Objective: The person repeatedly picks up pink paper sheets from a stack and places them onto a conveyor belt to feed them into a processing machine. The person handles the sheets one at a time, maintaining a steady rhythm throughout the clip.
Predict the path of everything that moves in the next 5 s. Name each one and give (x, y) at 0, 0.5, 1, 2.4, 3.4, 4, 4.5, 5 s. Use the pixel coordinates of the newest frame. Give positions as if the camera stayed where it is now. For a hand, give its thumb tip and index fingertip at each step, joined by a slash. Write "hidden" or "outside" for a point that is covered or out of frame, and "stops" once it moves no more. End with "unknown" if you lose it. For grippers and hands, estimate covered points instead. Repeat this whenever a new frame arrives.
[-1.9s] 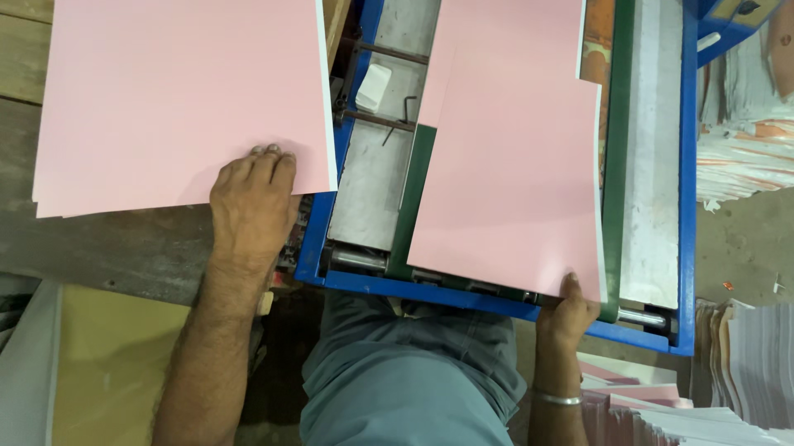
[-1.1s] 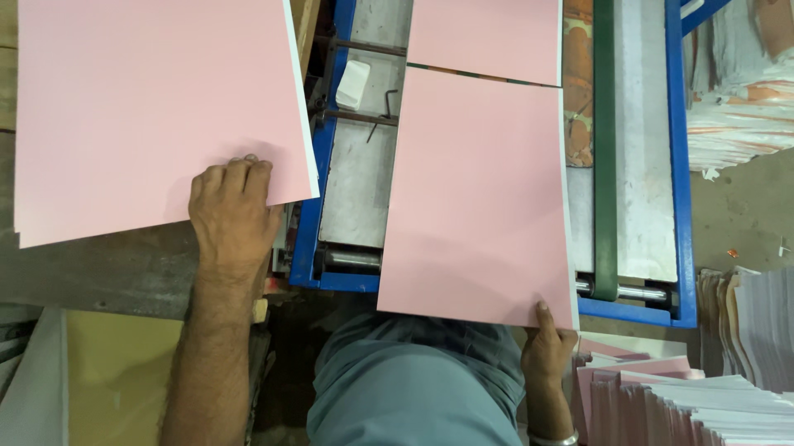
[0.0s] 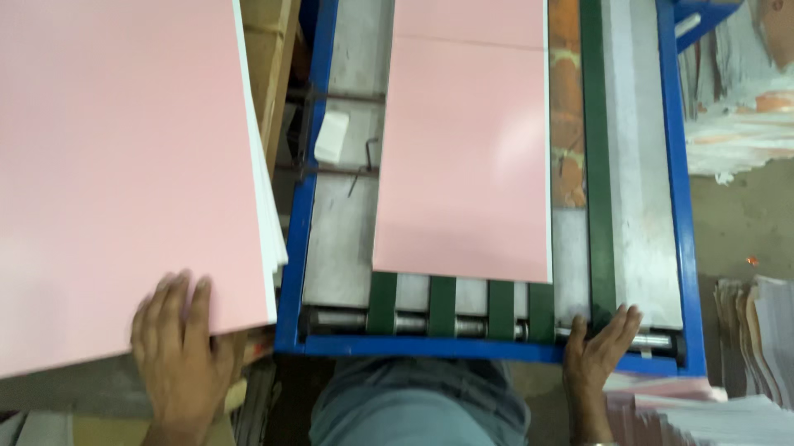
pink paper sheet: (124, 167) (117, 151) (109, 135) (429, 345) (423, 209) stops
pink paper sheet: hidden hidden hidden (64, 222) (96, 208) (151, 330) (374, 354) (449, 350)
pink paper sheet: hidden hidden hidden hidden hidden hidden (83, 203) (78, 221)
right hand: (578, 318)/(624, 306) (570, 326)/(616, 318) (570, 316)/(614, 306) (535, 330)/(543, 315) (515, 327)/(503, 315) (435, 372)/(413, 349) (530, 321)/(530, 301) (544, 346)/(552, 330)

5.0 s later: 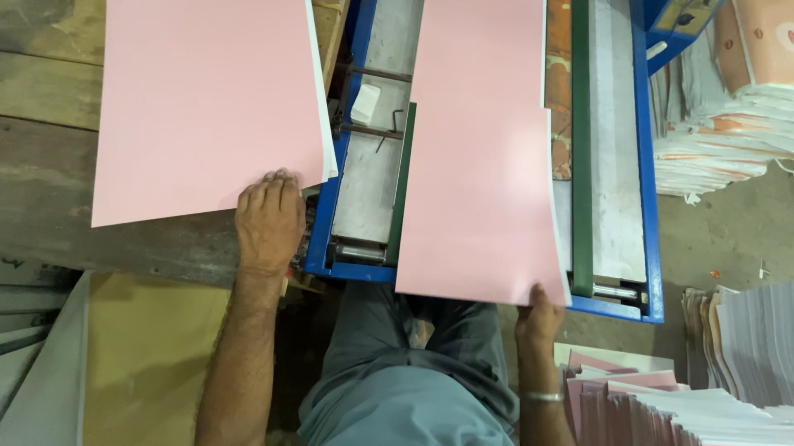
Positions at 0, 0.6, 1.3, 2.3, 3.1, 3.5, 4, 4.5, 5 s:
pink paper sheet: (481, 201) (507, 175) outside stops
pink paper sheet: (208, 89) (225, 90) (219, 91) (457, 144) (477, 208) (488, 179) (486, 162) (508, 43) (508, 43)
pink paper sheet: hidden hidden hidden (191, 104) (214, 100) (213, 96) (212, 92) (245, 101) (431, 139)
left hand: (295, 190)/(291, 178) (300, 190)/(287, 170) (295, 189)/(283, 172) (312, 188)/(289, 154) (303, 186)/(287, 164) (305, 189)/(285, 173) (290, 201)/(283, 182) (321, 197)/(319, 171) (345, 210)/(316, 175)
right hand: (538, 286)/(545, 275) (533, 267)/(540, 261) (517, 239)/(506, 235) (549, 233)/(552, 228) (535, 324)/(538, 317) (541, 278)/(543, 270) (538, 272)/(527, 270) (497, 269)/(483, 255) (517, 236)/(518, 229)

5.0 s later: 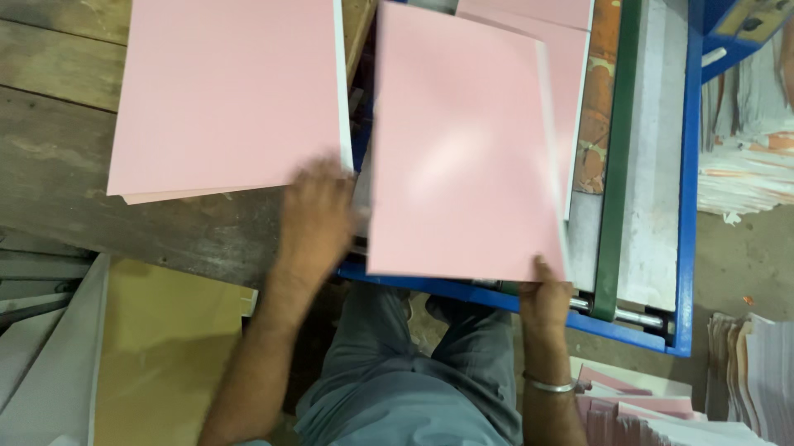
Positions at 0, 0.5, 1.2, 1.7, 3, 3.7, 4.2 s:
pink paper sheet: (463, 149) (524, 200) (506, 232) (510, 199) (519, 70) stops
pink paper sheet: (231, 74) (257, 76) (268, 87) (264, 90) (364, 135) (510, 207) (494, 241)
pink paper sheet: hidden hidden hidden hidden (196, 100) (228, 92) (233, 88)
left hand: (368, 210)/(344, 172) (331, 185)/(326, 158) (325, 191)/(319, 173) (317, 191)/(316, 181) (421, 280)/(418, 239) (314, 185)/(306, 167) (315, 180)/(301, 160)
right hand: (539, 256)/(540, 249) (572, 300)/(582, 292) (548, 351)/(545, 345) (557, 306)/(561, 298) (485, 256)/(485, 237) (558, 309)/(567, 297) (534, 357)/(530, 353)

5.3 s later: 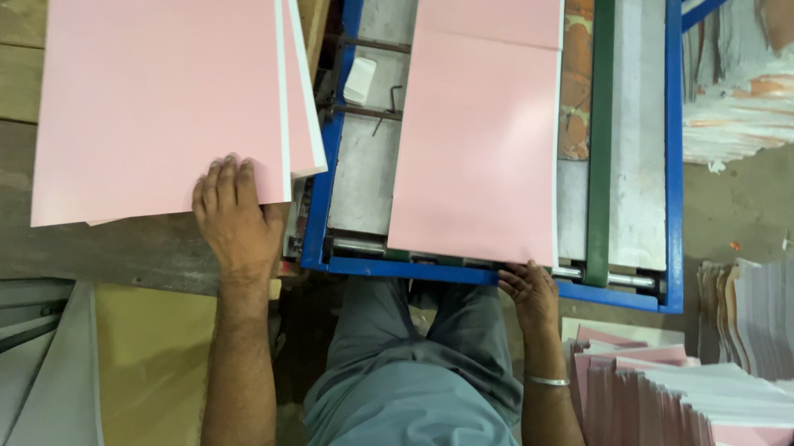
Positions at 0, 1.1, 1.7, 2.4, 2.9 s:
pink paper sheet: (479, 146) (429, 73) stops
pink paper sheet: (161, 87) (402, 147) (469, 217) (467, 198) (457, 134)
left hand: (267, 194)/(246, 163) (434, 310)/(433, 290) (419, 304)/(408, 294) (408, 289)/(405, 282) (360, 193)/(346, 176)
right hand: (535, 263)/(523, 262) (517, 235)/(520, 224) (539, 318)/(544, 309) (535, 307)/(537, 300) (510, 278)/(496, 281)

